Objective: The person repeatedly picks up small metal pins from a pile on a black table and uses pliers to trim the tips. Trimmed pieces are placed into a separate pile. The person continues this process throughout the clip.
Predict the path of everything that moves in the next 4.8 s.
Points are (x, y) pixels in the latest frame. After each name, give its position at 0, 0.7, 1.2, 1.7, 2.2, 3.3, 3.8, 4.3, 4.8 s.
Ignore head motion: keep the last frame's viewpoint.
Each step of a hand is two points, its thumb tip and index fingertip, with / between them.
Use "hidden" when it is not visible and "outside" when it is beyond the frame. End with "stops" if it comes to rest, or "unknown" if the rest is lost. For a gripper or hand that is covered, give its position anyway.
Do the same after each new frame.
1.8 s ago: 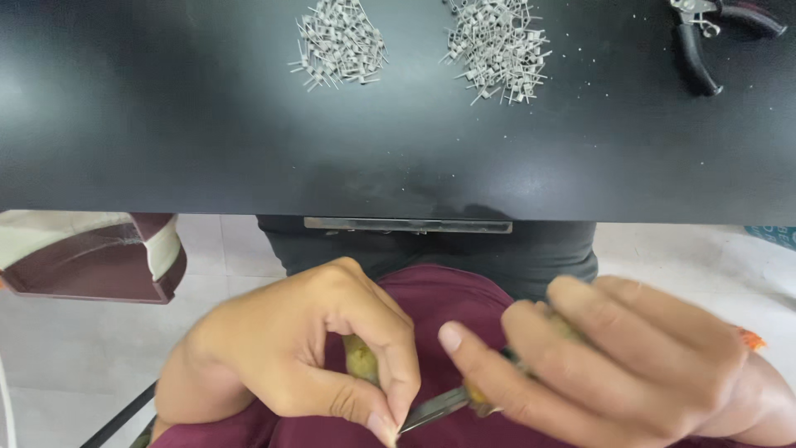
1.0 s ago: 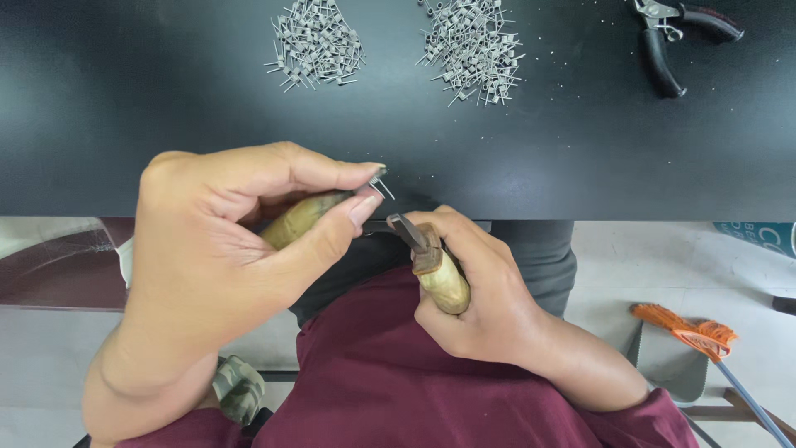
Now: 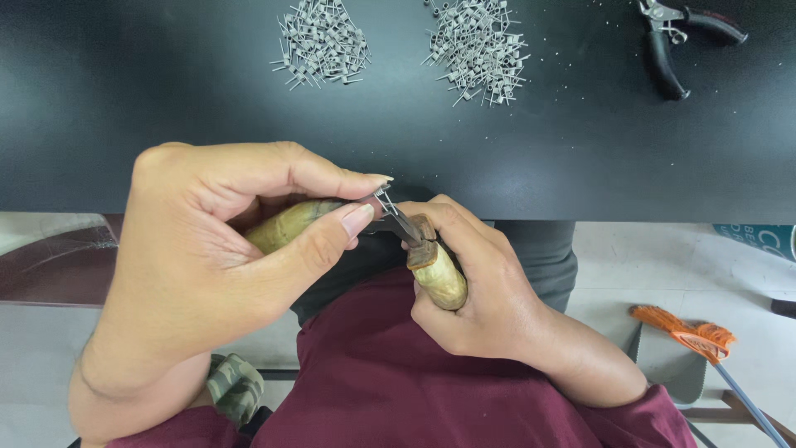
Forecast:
flat-nose pliers with tape-wrapped handles and orange collar: (430, 261) (429, 285) (430, 295) (451, 324) (452, 319) (446, 315) (434, 329) (449, 318) (433, 321)
pliers with yellowish tape-wrapped handles: (290, 224) (285, 234) (288, 254) (291, 278) (295, 303) (279, 301) (304, 286) (296, 288) (309, 279)
small two-legged metal pin: (382, 197) (383, 211) (382, 228) (392, 286) (399, 273) (398, 264) (407, 259) stops
left hand: (369, 208)/(381, 191) (368, 198)/(367, 211) (361, 219)/(360, 221) (376, 316)/(384, 268) (377, 277)/(379, 281) (355, 281)/(346, 287) (360, 271)/(353, 280) (366, 287)/(359, 295) (359, 266)/(353, 280)
right hand: (431, 276)/(389, 219) (426, 308)/(376, 250) (427, 325)/(374, 268) (443, 344)/(426, 330) (437, 314)/(410, 260) (424, 317)/(396, 268) (409, 334)/(395, 282) (424, 324)/(405, 268) (416, 320)/(398, 276)

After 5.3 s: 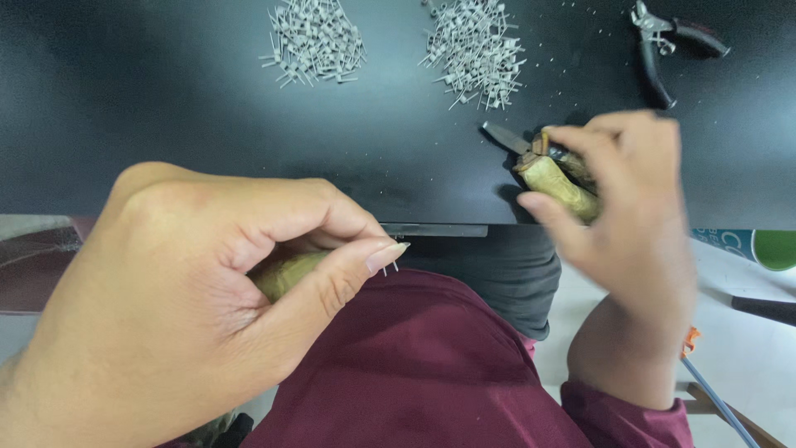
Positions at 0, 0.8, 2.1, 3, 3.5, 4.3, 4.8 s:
flat-nose pliers with tape-wrapped handles and orange collar: (547, 172) (574, 157) stops
black-handled flush cutters: (667, 46) (602, 226) (465, 216) (456, 203) (446, 212) (462, 203) (461, 207)
small two-legged metal pin: (389, 264) (372, 249) (426, 190) (409, 176) (414, 178) stops
left hand: (362, 272)/(355, 285) (360, 249)/(356, 230) (410, 194)/(405, 181) (398, 185)/(397, 176) (398, 185)/(397, 176) (400, 179)/(398, 177) (398, 189)/(400, 183)
right hand: (521, 193)/(551, 132) (613, 252)/(500, 170) (463, 228)/(396, 122) (451, 230)/(392, 100) (442, 242)/(397, 130) (463, 226)/(396, 101) (460, 235)/(390, 103)

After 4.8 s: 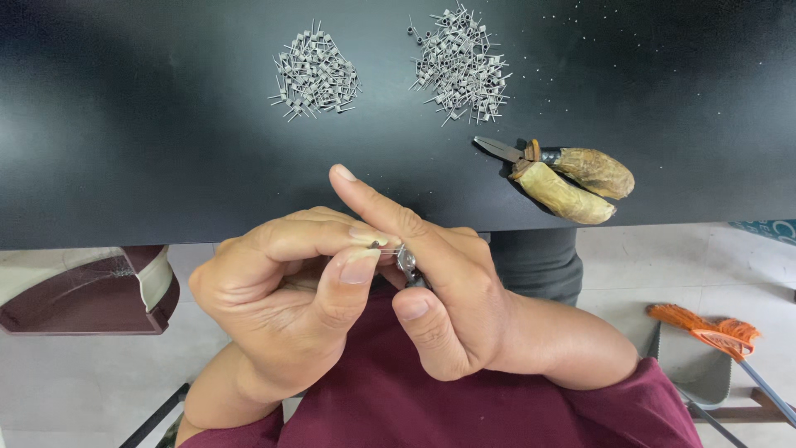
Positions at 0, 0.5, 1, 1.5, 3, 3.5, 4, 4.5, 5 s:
flat-nose pliers with tape-wrapped handles and orange collar: (561, 174) (561, 174) (561, 174) (561, 174) (561, 174) (561, 174) (561, 174) (561, 174) (527, 192)
pliers with yellowish tape-wrapped handles: hidden hidden hidden hidden (221, 186) (233, 183) (230, 152) (346, 291) (326, 277)
black-handled flush cutters: (410, 268) (412, 262) (398, 270) (629, 97) (654, 74) stops
small two-legged metal pin: (378, 246) (382, 239) (368, 248) (357, 180) (338, 150) hidden hidden hidden hidden
small two-legged metal pin: (410, 29) (410, 29) (410, 29) (410, 29) (410, 29) (414, 43) (411, 134) (408, 255) (388, 246)
left hand: (361, 256)/(369, 244) (365, 243)/(369, 237) (353, 256)/(356, 245) (352, 165)/(350, 169) (234, 152)/(275, 149) (257, 150)/(285, 151) (233, 156)/(274, 174) (392, 276)/(398, 237) (384, 255)/(384, 242)
right hand: (405, 295)/(358, 177) (407, 280)/(368, 186) (387, 294)/(359, 195) (605, 97)/(603, 102) (362, 184)/(349, 172) (410, 59)/(421, 42) (406, 146)/(404, 98) (408, 259)/(423, 250) (493, 207)/(507, 166)

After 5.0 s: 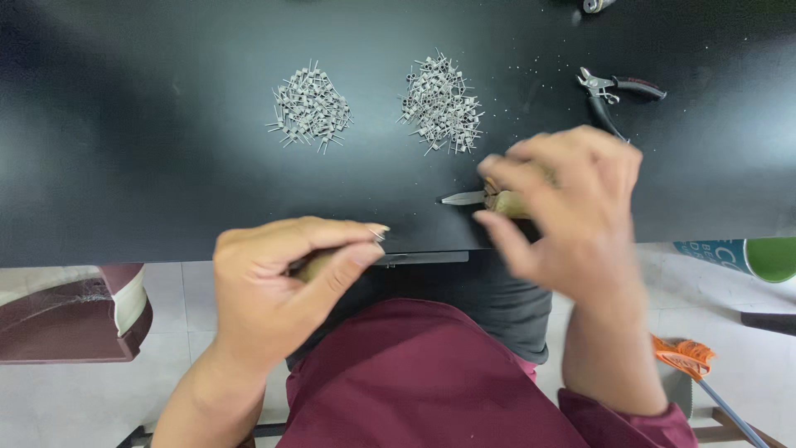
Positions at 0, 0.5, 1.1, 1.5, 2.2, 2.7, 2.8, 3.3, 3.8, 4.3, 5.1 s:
flat-nose pliers with tape-wrapped handles and orange collar: (504, 202) (492, 251) (404, 273) (416, 282) (405, 285) (412, 285) (410, 285) (428, 284) (433, 307) (432, 328) (449, 351)
pliers with yellowish tape-wrapped handles: (318, 264) (305, 234) (285, 264) (266, 276) (267, 263) (270, 278) (271, 276) (284, 277) hidden hidden (336, 356)
small two-legged metal pin: (378, 238) (356, 198) (350, 226) (346, 239) (344, 229) (351, 248) (350, 253) (349, 239) (345, 297) (341, 366) (368, 407)
left hand: (376, 244)/(375, 231) (356, 217)/(352, 197) (341, 247)/(345, 228) (332, 254)/(342, 248) (328, 246)/(341, 219) (334, 256)/(351, 242) (325, 271)/(341, 249) (337, 250)/(341, 228) (279, 291)/(300, 293) (338, 369)/(325, 353) (370, 409)/(367, 388)
right hand: (475, 207)/(487, 168) (448, 300)/(446, 224) (413, 292)/(370, 237) (430, 299)/(385, 240) (416, 310)/(371, 248) (421, 309)/(366, 261) (423, 302)/(367, 255) (435, 311)/(389, 261) (426, 307)/(402, 248) (404, 333)/(405, 275) (427, 331)/(411, 308)

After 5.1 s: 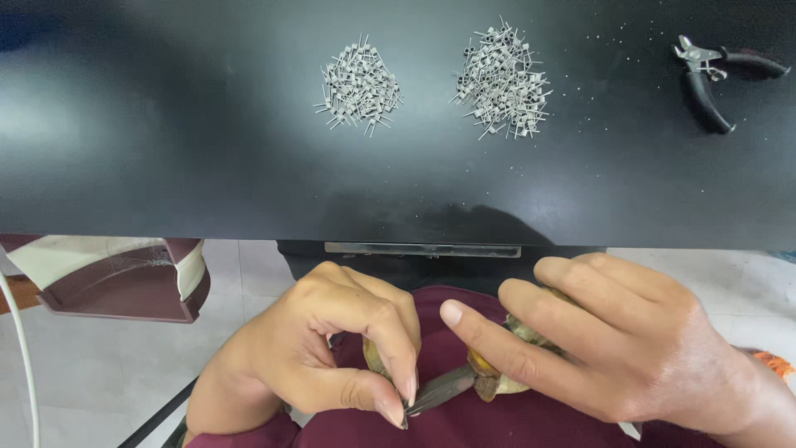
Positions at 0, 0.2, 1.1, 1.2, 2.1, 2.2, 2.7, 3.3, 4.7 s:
flat-nose pliers with tape-wrapped handles and orange collar: (500, 368) (497, 379) (464, 271) (462, 272) (460, 278) (460, 282) (455, 296) (464, 310) (448, 333)
pliers with yellowish tape-wrapped handles: (376, 356) (372, 361) (335, 236) (332, 237) (322, 241) (318, 242) (315, 249) hidden (336, 302)
small two-legged metal pin: (407, 414) (406, 428) (410, 203) (410, 204) (410, 215) (409, 215) (406, 228) (407, 245) (423, 275)
left hand: (409, 417)/(406, 393) (406, 426)/(402, 408) (400, 220)/(411, 204) (401, 219)/(409, 201) (396, 227)/(410, 213) (391, 217)/(406, 212) (390, 218)/(391, 227) (377, 246)/(392, 245) (408, 278)/(404, 285)
right hand: (475, 336)/(458, 311) (479, 351)/(455, 318) (466, 292)/(429, 235) (466, 290)/(428, 232) (460, 292)/(420, 236) (456, 294)/(423, 242) (447, 321)/(415, 271) (457, 330)/(409, 272) (430, 330)/(416, 280)

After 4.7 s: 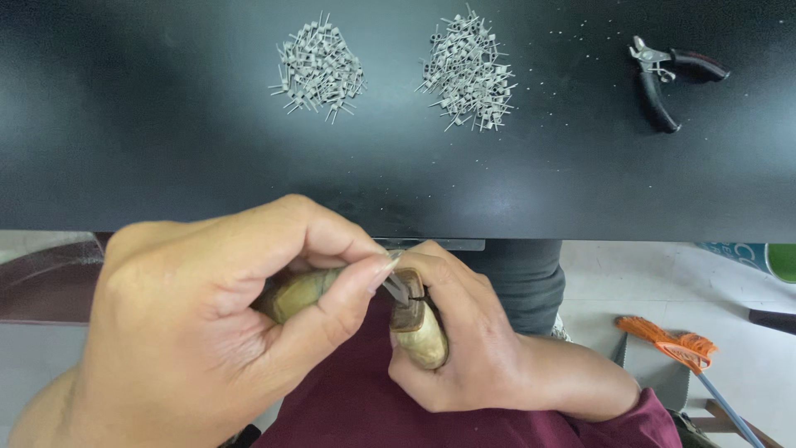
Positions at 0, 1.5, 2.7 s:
flat-nose pliers with tape-wrapped handles and orange collar: (417, 324) (472, 290) (521, 18)
pliers with yellowish tape-wrapped handles: (298, 294) (304, 249) hidden
small two-legged metal pin: (392, 264) (380, 250) hidden
left hand: (378, 266)/(373, 274) (387, 237)/(361, 260) (305, 137)/(307, 96)
right hand: (398, 321)/(384, 269) (441, 307)/(442, 251) (500, 27)/(513, 24)

